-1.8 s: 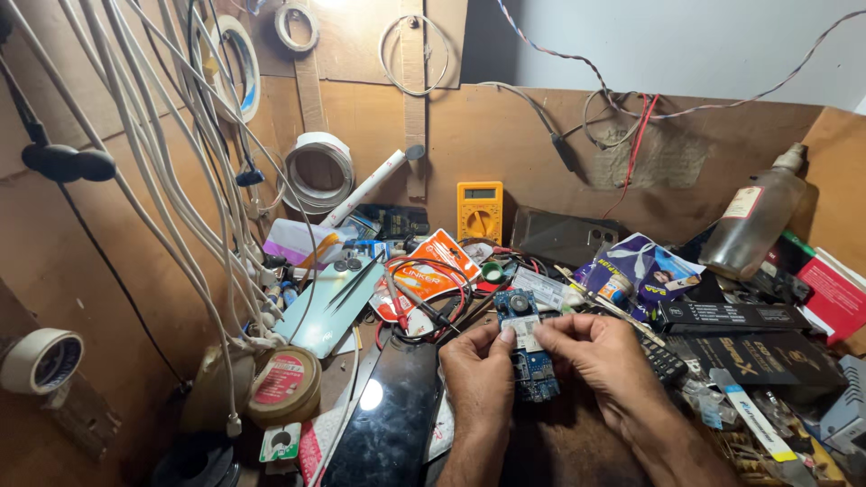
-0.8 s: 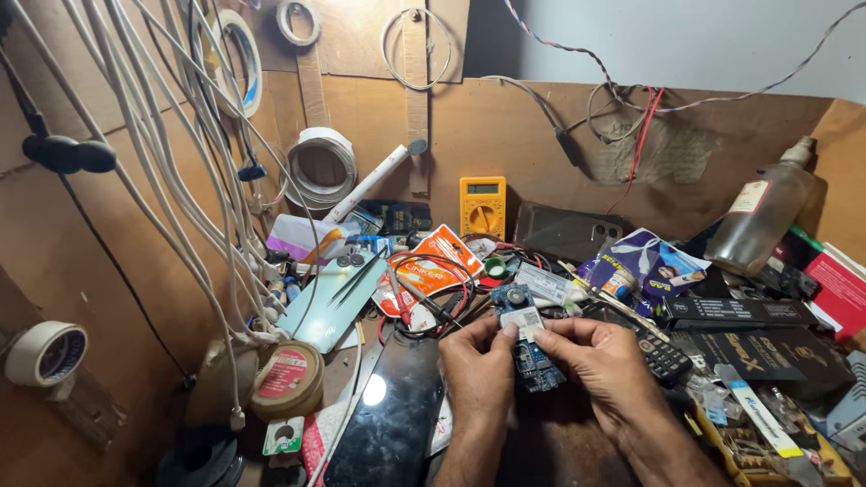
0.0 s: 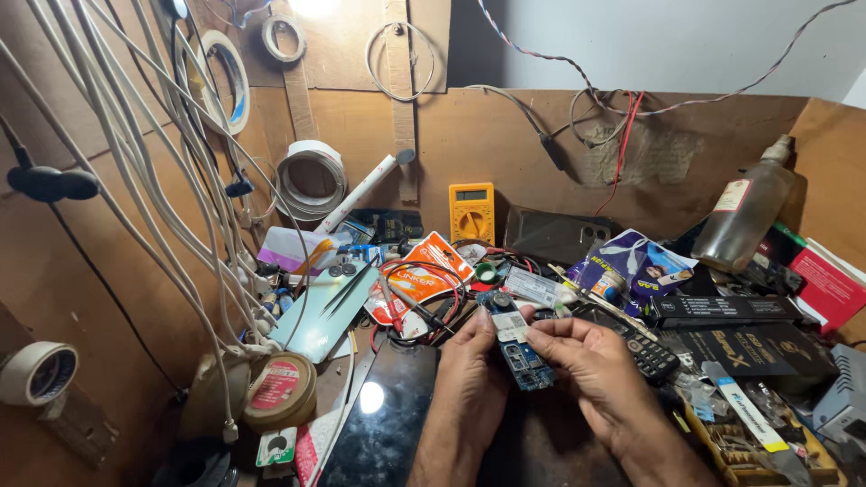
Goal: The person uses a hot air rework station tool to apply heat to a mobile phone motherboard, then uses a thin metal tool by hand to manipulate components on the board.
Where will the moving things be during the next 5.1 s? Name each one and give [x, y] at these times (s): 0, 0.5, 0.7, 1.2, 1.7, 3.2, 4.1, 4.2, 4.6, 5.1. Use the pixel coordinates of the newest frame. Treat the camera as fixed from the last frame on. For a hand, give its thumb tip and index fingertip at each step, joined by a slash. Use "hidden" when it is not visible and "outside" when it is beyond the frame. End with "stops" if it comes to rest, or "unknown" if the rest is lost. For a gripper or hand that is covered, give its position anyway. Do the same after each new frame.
left hand: [486, 312]/[518, 308] [465, 313]/[484, 303] [473, 316]/[488, 305] [477, 315]/[488, 305] [469, 310]/[487, 302] [508, 322]/[527, 310] [521, 337]/[527, 323] [524, 340]/[529, 329] [529, 339]/[531, 328] [527, 350]/[525, 330]
right hand: [536, 333]/[531, 330] [520, 334]/[515, 316] [516, 338]/[509, 322] [516, 347]/[499, 323] [509, 362]/[496, 340] [534, 341]/[531, 350] [548, 333]/[540, 334] [549, 327]/[543, 332] [559, 322]/[554, 328] [543, 336]/[542, 333]

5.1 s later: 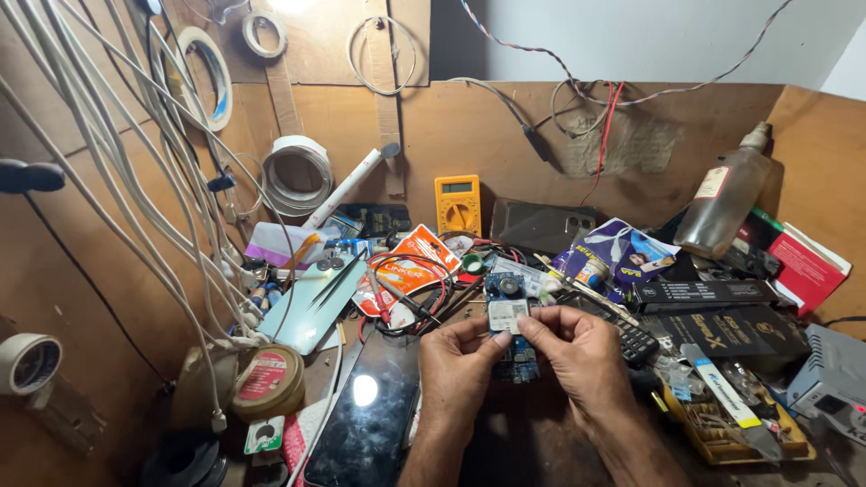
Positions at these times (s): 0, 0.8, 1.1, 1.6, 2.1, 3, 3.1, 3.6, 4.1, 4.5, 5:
left hand: [508, 336]/[507, 318] [496, 321]/[490, 309] [480, 317]/[473, 293] [463, 305]/[477, 295] [460, 308]/[487, 299] [480, 307]/[499, 291] [479, 311]/[497, 293] [485, 314]/[503, 295] [508, 334]/[498, 286] [492, 313]/[477, 291] [495, 316]/[491, 301]
right hand: [525, 322]/[524, 320] [529, 318]/[526, 313] [575, 309]/[580, 307] [562, 358]/[551, 331] [550, 340]/[564, 328] [507, 336]/[502, 320] [508, 342]/[500, 325] [538, 299]/[534, 292] [563, 303]/[553, 290] [571, 298]/[562, 284] [545, 305]/[537, 292]

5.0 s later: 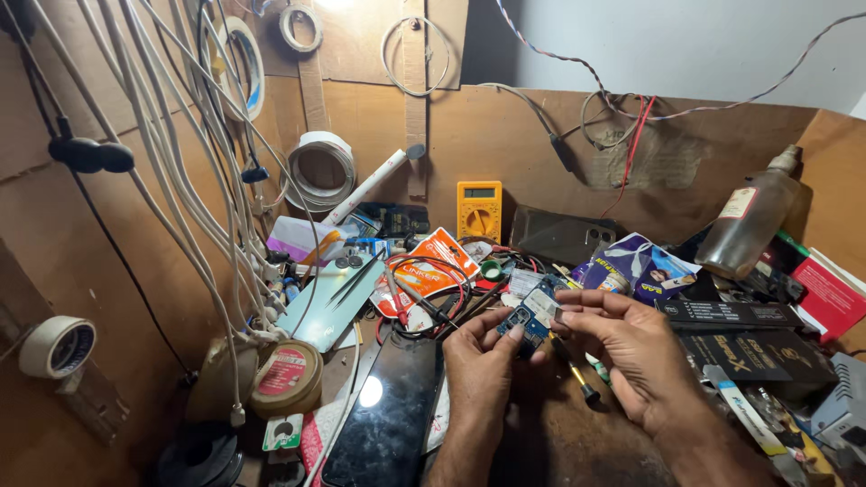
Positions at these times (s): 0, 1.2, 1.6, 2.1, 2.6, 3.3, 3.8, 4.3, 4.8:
small metal shield cover: [568, 310] [538, 315] [525, 324] [525, 328] [526, 330] [525, 323] [516, 322] [509, 323] [509, 320]
right hand: [572, 318]/[563, 304] [550, 313]/[548, 306] [538, 316]/[536, 312] [535, 320]/[533, 315] [533, 319]/[537, 318] [541, 310]/[547, 302] [539, 334]/[532, 311] [528, 346]/[523, 308] [513, 349]/[509, 314]

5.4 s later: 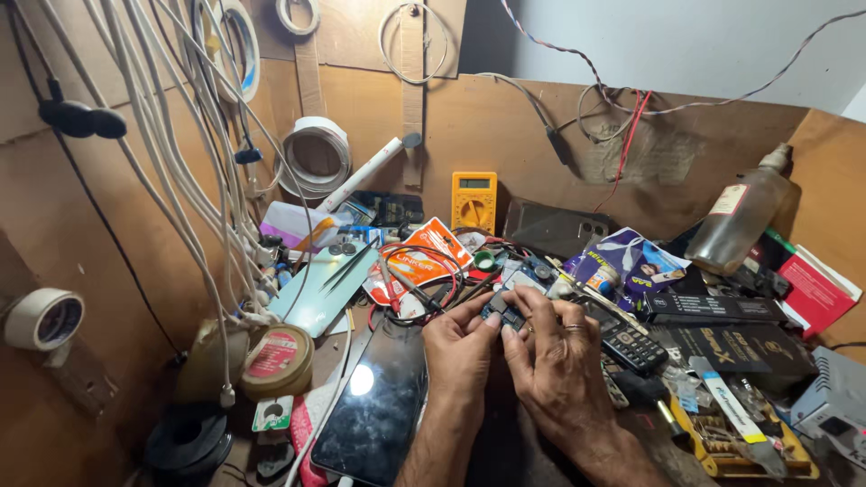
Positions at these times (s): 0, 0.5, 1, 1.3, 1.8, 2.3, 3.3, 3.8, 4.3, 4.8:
small metal shield cover: [498, 304] [505, 311] [517, 303] [526, 316] hidden hidden [532, 325] stops
left hand: [498, 316]/[497, 291] [485, 312]/[488, 294] [502, 309]/[489, 291] [513, 317]/[501, 293] [521, 320]/[510, 293] [520, 323]/[513, 298] [520, 324]/[509, 303] [520, 328]/[509, 301] [525, 342]/[511, 303] [518, 332]/[508, 302]
right hand: [507, 336]/[518, 290] [570, 297]/[583, 268] [547, 315]/[541, 315] [538, 318]/[532, 323] [534, 322]/[533, 328] [536, 322]/[534, 326] [540, 323]/[534, 327] [540, 338]/[532, 323] stops

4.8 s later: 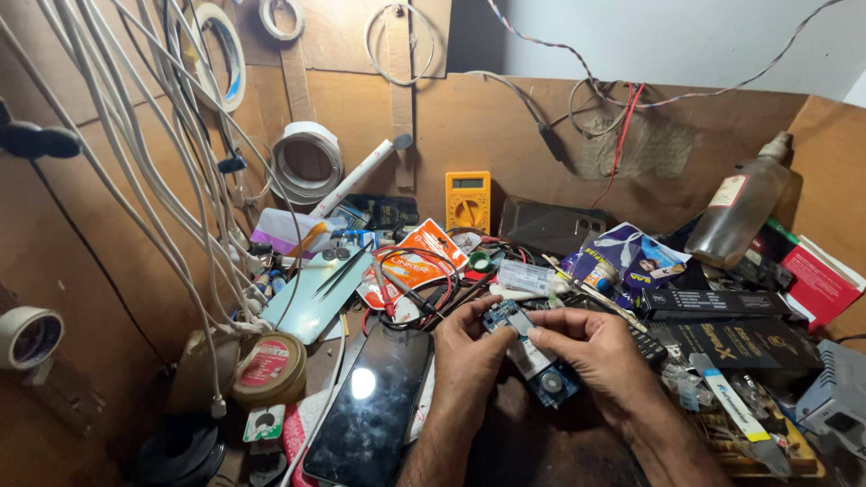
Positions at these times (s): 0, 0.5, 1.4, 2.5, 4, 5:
small metal shield cover: [520, 322] [523, 323] [520, 321] hidden [510, 312] [495, 308]
left hand: [510, 331]/[501, 301] [506, 322]/[503, 300] [499, 322]/[503, 300] [502, 319]/[502, 296] [491, 314]/[489, 290] [515, 315]/[483, 293]
right hand: [533, 338]/[526, 321] [536, 335]/[525, 319] [525, 331]/[523, 317] [525, 319]/[524, 314] [521, 318]/[517, 312] [553, 300]/[554, 279]

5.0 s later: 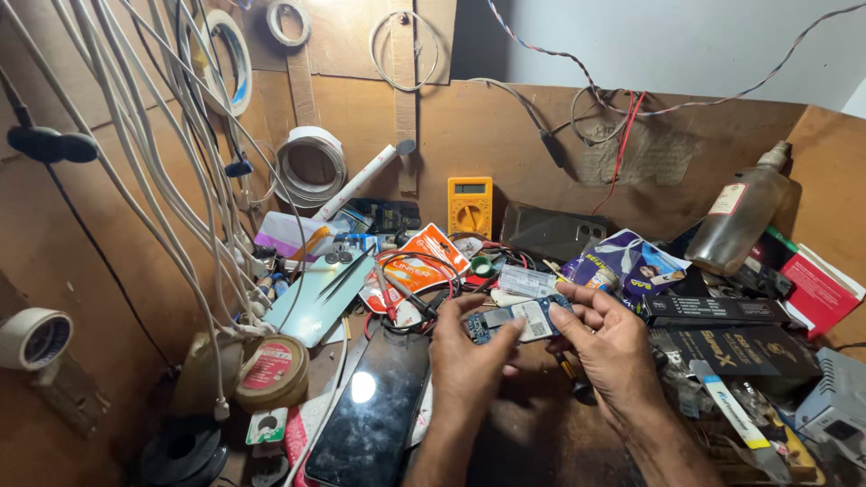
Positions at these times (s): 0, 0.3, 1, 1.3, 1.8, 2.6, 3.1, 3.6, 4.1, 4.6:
small metal shield cover: [497, 318] [494, 329] [487, 357] [483, 369] [483, 369] [483, 369] [483, 369] [483, 369] hidden hidden
purple-handled soldering iron: hidden hidden hidden outside outside [791, 386] [578, 314] [618, 338] [610, 329] [588, 341]
left hand: [517, 325]/[485, 302] [534, 362]/[507, 319] [531, 367]/[486, 339] [618, 350]/[615, 288] [738, 403]/[742, 405] [800, 368]/[818, 417] [561, 305]/[585, 324] [585, 379]/[583, 390] [510, 366]/[476, 333] [481, 324]/[488, 311]
right hand: [554, 310]/[555, 289] [555, 313]/[557, 291] [548, 329]/[558, 311] [632, 315]/[640, 300] outside [813, 421]/[789, 447] [606, 441]/[607, 422] [712, 305]/[644, 294] [718, 311]/[620, 297] [570, 340]/[567, 337]

